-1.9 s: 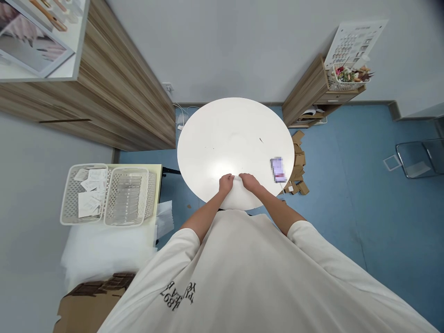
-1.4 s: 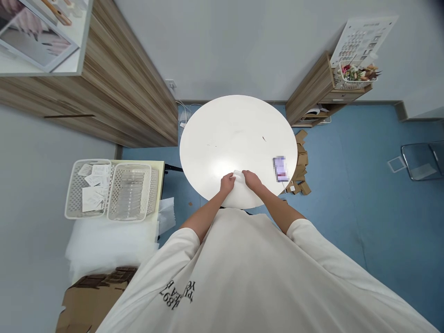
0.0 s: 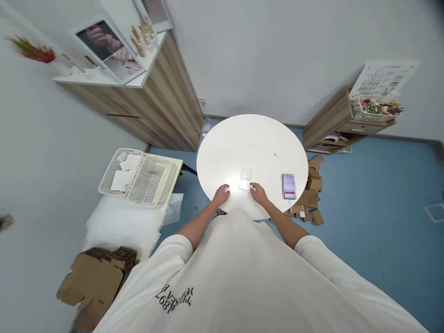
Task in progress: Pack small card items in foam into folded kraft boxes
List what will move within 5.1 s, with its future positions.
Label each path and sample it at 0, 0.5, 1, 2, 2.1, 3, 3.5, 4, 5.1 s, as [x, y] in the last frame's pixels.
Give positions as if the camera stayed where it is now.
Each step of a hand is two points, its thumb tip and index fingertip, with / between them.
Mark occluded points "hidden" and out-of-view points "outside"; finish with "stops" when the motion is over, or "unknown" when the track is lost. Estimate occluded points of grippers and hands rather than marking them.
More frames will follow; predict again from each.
small card with teal press-on nails: hidden hidden hidden hidden hidden [119, 163] [165, 160] [217, 172] [244, 184]
left hand: [228, 192]/[230, 187] [205, 190]/[205, 184] [158, 188]/[160, 181] [128, 165]/[127, 161] [131, 165]/[129, 160] [115, 164]/[117, 163] [157, 164]/[159, 163] [214, 170]/[212, 175] [239, 189]/[238, 184]
right hand: [252, 189]/[250, 184] [218, 184]/[214, 180] [168, 185]/[165, 182] [135, 175]/[133, 174] [134, 174]/[133, 173] [130, 171]/[131, 168] [162, 162]/[166, 161] [220, 178]/[217, 173] [249, 188]/[249, 185]

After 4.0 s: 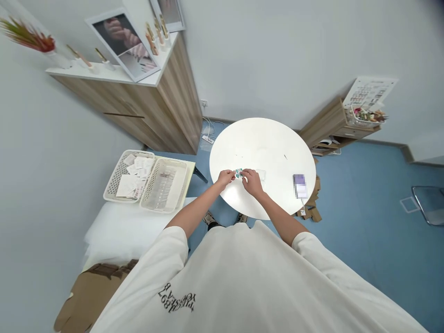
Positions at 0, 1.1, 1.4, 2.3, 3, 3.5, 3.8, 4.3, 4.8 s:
clear plastic hinged case: [260, 179] [260, 179] [260, 179] [259, 180] [259, 184] [258, 189] [257, 189] [255, 187] [239, 180]
small card with teal press-on nails: [239, 173] [260, 185] [260, 185] [258, 187] [258, 187] [258, 189] [258, 189] [256, 187] [239, 180]
left hand: [237, 171]/[235, 176] [257, 189]/[254, 185] [257, 188]/[254, 184] [258, 179]/[255, 172] [255, 184]/[255, 177] [252, 193]/[256, 188] [252, 202]/[258, 195] [255, 203]/[258, 192] [239, 195]/[242, 185]
right hand: [244, 179]/[240, 174] [267, 188]/[265, 186] [267, 189]/[265, 187] [266, 179]/[267, 174] [267, 182]/[266, 177] [266, 192]/[263, 187] [263, 200]/[261, 193] [257, 202]/[258, 192] [242, 194]/[242, 185]

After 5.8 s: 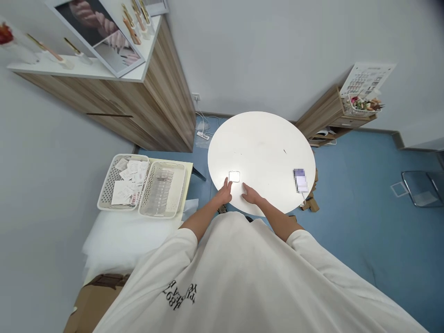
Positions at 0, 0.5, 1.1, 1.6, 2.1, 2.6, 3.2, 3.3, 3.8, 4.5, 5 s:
white foam sheet: hidden hidden hidden hidden [128, 252] [131, 251] [187, 225] [196, 217] [235, 193] [248, 184] [248, 184]
left hand: [232, 197]/[233, 184] [239, 220]/[236, 205] [212, 243]/[209, 229] [173, 259]/[174, 245] [165, 260]/[162, 244] [167, 278]/[168, 262] [193, 252]/[196, 237] [201, 246]/[204, 231] [241, 213]/[240, 201] [251, 207]/[249, 197] [250, 203]/[250, 193]
right hand: [242, 196]/[244, 183] [254, 209]/[251, 199] [227, 228]/[222, 219] [188, 250]/[184, 241] [179, 254]/[177, 245] [155, 251]/[155, 243] [214, 220]/[212, 207] [223, 215]/[221, 201] [262, 189]/[260, 179] [274, 191]/[271, 184] [272, 195]/[268, 190]

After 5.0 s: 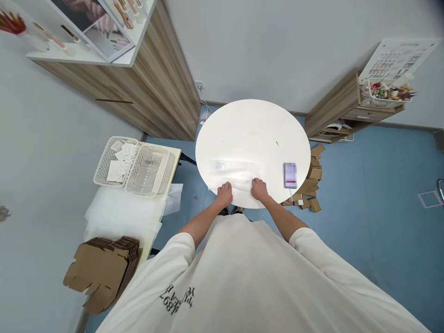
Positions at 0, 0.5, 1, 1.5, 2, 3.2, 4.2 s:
clear plastic hinged case: [219, 166] [219, 166] [219, 166] [219, 166] [220, 165] [248, 174] [253, 170]
small card with teal press-on nails: [219, 166] [219, 166] [219, 166] [219, 166] [220, 165] [248, 174] [253, 170]
white foam sheet: [234, 175] [246, 170] [251, 165] [251, 166] [251, 166] [251, 166] [253, 162]
left hand: [230, 193]/[232, 183] [238, 178]/[247, 167] [234, 185]/[241, 178] [229, 190]/[237, 184] [213, 172]/[220, 165] [244, 179]/[249, 173] [254, 177]/[254, 171]
right hand: [254, 187]/[252, 182] [258, 191]/[257, 188] [249, 190]/[246, 185] [251, 190]/[251, 183] [250, 190]/[251, 184] [263, 191]/[260, 185] [264, 187]/[260, 187]

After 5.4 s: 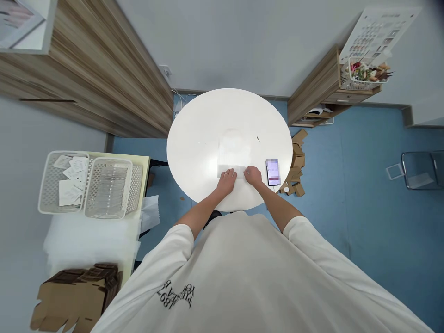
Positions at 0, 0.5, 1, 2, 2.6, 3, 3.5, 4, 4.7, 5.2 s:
white foam sheet: [234, 157] [235, 159] [227, 171] [227, 170] [227, 172] [226, 172] [225, 172] [222, 172] [222, 172] [226, 170]
left hand: [232, 183]/[238, 174] [231, 177]/[236, 172] [228, 194]/[230, 186] [228, 183]/[230, 171] [227, 188]/[229, 175] [221, 196]/[228, 185] [221, 195]/[228, 185] [218, 193]/[223, 182] [215, 182]/[210, 181] [223, 182]/[221, 180]
right hand: [246, 171]/[246, 173] [247, 177]/[244, 169] [236, 194]/[231, 185] [235, 173]/[235, 170] [237, 183]/[244, 179] [237, 183]/[243, 181] [234, 184]/[238, 179] [230, 184]/[228, 179] [226, 185]/[227, 178] [227, 184]/[228, 178]

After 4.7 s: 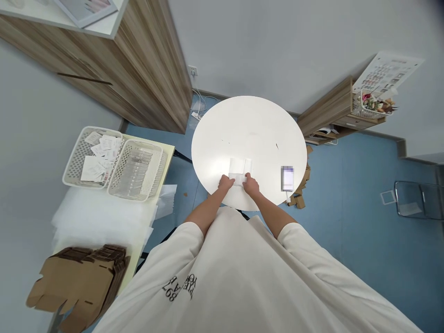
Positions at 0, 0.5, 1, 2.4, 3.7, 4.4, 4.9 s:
white foam sheet: [239, 171] [245, 170] [246, 171] [244, 179] [231, 170] [209, 160] [211, 161]
left hand: [233, 180]/[228, 178] [242, 180]/[241, 179] [244, 180]/[246, 180] [241, 193]/[243, 184] [229, 182]/[228, 170] [205, 176]/[207, 163] [204, 184]/[205, 169]
right hand: [245, 183]/[245, 177] [245, 183]/[246, 177] [251, 186]/[250, 177] [248, 192]/[244, 188] [235, 176]/[236, 170] [216, 173]/[215, 162] [223, 182]/[224, 173]

